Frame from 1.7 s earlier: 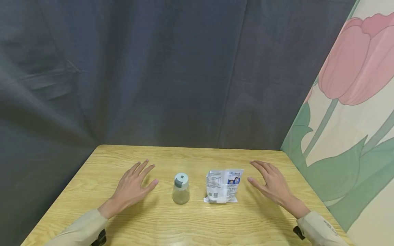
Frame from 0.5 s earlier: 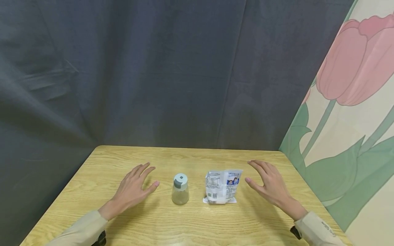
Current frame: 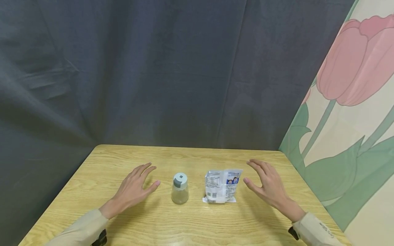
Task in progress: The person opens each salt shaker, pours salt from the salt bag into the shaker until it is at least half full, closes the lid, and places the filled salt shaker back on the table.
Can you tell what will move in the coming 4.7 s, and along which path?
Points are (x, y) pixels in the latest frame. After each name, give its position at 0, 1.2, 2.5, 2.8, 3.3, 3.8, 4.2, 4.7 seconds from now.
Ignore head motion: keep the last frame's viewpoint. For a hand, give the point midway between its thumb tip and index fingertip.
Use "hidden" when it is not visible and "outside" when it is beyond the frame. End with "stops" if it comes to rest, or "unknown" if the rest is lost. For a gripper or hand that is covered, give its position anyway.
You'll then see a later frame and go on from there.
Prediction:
left hand: (161, 174) (163, 175) (167, 180) (168, 181) (169, 181) (171, 182) stops
right hand: (251, 171) (247, 176) (231, 182) (225, 184) (218, 183) (210, 183) (205, 183) (200, 182)

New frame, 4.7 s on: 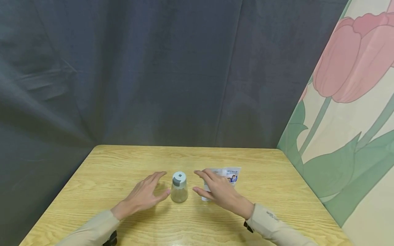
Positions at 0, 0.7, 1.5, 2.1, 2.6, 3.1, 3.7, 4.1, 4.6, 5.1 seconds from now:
left hand: (173, 181) (177, 182) (182, 185) (187, 189) stops
right hand: (198, 180) (190, 181) (186, 180) (183, 180) (182, 181) (183, 181) (182, 182) (183, 182) (180, 180) (180, 179)

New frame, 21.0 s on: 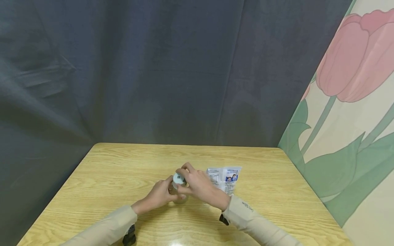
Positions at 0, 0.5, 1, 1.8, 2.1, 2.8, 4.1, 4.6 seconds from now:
light blue salt shaker lid: (179, 179) (180, 179) (182, 182) (186, 185) (189, 187) (191, 201) (194, 219) (194, 220)
left hand: (187, 188) (187, 188) (186, 189) (187, 189) (187, 188) (187, 187) (188, 186) (189, 180)
right hand: (181, 178) (183, 178) (185, 182) (192, 187) (194, 189) (196, 201) (194, 218) (199, 207)

